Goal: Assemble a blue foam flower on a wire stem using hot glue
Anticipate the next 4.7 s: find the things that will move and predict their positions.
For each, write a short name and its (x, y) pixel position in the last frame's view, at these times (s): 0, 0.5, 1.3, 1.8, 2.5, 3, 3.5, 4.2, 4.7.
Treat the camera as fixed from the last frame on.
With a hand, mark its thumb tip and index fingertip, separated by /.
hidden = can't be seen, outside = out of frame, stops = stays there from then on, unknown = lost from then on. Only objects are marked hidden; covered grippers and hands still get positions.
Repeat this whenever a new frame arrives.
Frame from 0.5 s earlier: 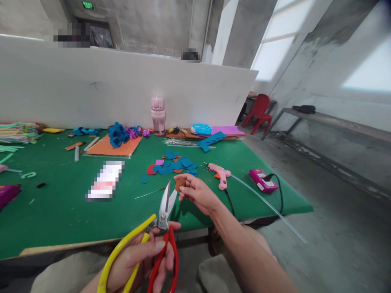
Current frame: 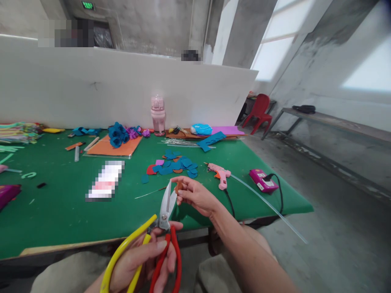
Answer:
scissors with red and yellow handles: (160, 229) (161, 230) (159, 231) (161, 230) (131, 214) (86, 210) (42, 206) stops
brown foam petal: (178, 186) (179, 188) (178, 187) (178, 188) (177, 188) (177, 187) (177, 182) (180, 178) (174, 186)
left hand: (168, 240)/(181, 219) (168, 241)/(182, 223) (167, 238)/(179, 225) (169, 238)/(182, 225) (146, 223)/(149, 204) unknown
right hand: (177, 193)/(173, 182) (178, 192)/(175, 187) (179, 191)/(177, 187) (178, 192)/(177, 186) (179, 190)/(179, 184) (181, 184)/(182, 184) (182, 182)/(184, 182) (189, 178)/(185, 174) (176, 183)/(173, 181)

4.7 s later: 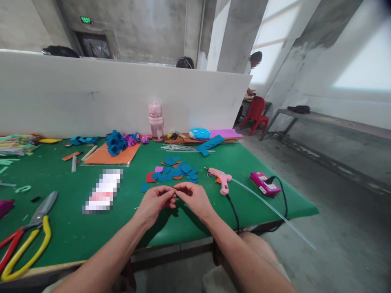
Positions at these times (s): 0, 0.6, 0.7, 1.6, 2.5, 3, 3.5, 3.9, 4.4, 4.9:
brown foam petal: (175, 194) (177, 193) (177, 193) (177, 193) (184, 194) (177, 200) (180, 208) (179, 213) (177, 210) (176, 209)
pink hot glue gun: (222, 177) (222, 177) (222, 177) (222, 177) (222, 177) (222, 177) (222, 177) (224, 173) (216, 177) (204, 196)
left hand: (176, 190)/(177, 193) (177, 192)/(175, 192) (176, 192)/(176, 193) (176, 192)/(177, 192) (174, 182)/(173, 175) (180, 194)/(178, 197) (182, 200)/(181, 202) (181, 206)/(180, 206) (175, 204)/(176, 207) (174, 204)/(173, 208)
right hand: (176, 191)/(174, 188) (177, 191)/(176, 192) (176, 191)/(176, 193) (177, 193)/(179, 193) (190, 191)/(190, 191) (203, 182)/(206, 184) (222, 187)/(226, 186) (226, 181)/(227, 181) (218, 184)/(211, 183) (209, 206)/(206, 210)

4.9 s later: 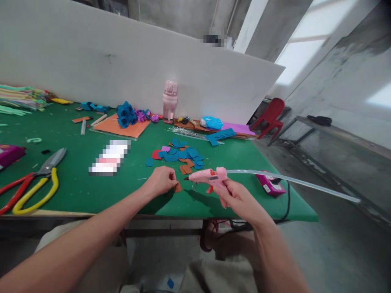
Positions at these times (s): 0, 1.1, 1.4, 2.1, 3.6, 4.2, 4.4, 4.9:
pink hot glue gun: (213, 177) (201, 185) (200, 184) (198, 185) (199, 185) stops
right hand: (215, 187)/(210, 192) (205, 194)/(203, 200) (204, 194)/(202, 199) (203, 195)/(201, 199) (204, 194)/(198, 193) (204, 194)/(202, 196) (205, 193)/(202, 197) (206, 194)/(204, 198)

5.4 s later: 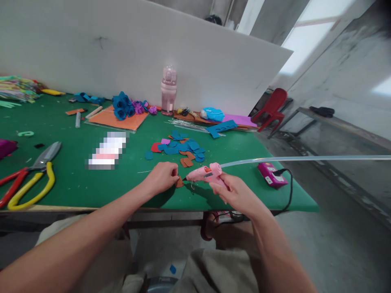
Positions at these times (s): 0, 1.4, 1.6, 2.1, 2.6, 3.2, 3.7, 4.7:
pink hot glue gun: (208, 173) (203, 176) (205, 176) (202, 177) (202, 177) (212, 171) (230, 160) (230, 167)
right hand: (211, 183)/(210, 187) (207, 186)/(203, 187) (208, 185)/(208, 190) (206, 187)/(201, 187) (206, 187)/(202, 187) (215, 181)/(218, 190) (226, 163)/(223, 167) (194, 169)/(188, 168)

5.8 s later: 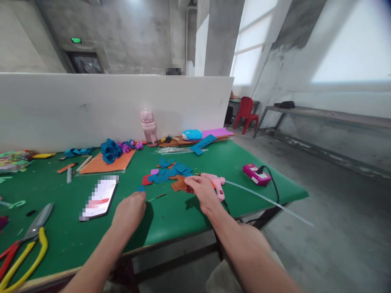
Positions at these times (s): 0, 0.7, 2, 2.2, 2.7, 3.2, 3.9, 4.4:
thin wire stem with brown tip: (153, 199) (154, 200) (177, 200) stops
left hand: (141, 200)/(143, 204) (139, 202)/(144, 205) (180, 198)/(178, 205) stops

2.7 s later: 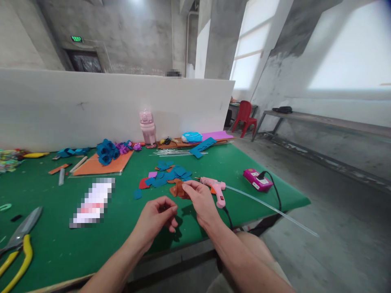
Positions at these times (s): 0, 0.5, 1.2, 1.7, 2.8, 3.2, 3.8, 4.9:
brown foam petal: (180, 189) (179, 189) (178, 190) (177, 191) (174, 189) (170, 193) (165, 205) (170, 190)
thin wire stem with brown tip: (177, 205) (177, 205) (176, 206) (177, 206) (176, 215) hidden hidden hidden
left hand: (180, 206)/(176, 211) (180, 205)/(176, 210) (180, 206)/(176, 211) (181, 207)/(177, 210) (165, 194)/(167, 197) (167, 198)/(168, 194) (163, 198)/(165, 199) (170, 198)/(170, 195)
right hand: (182, 185)/(180, 188) (181, 185)/(180, 189) (179, 185)/(176, 189) (178, 187)/(175, 190) (172, 198)/(175, 189) (172, 204)/(174, 196) (171, 214)/(169, 209) (171, 200)/(174, 195)

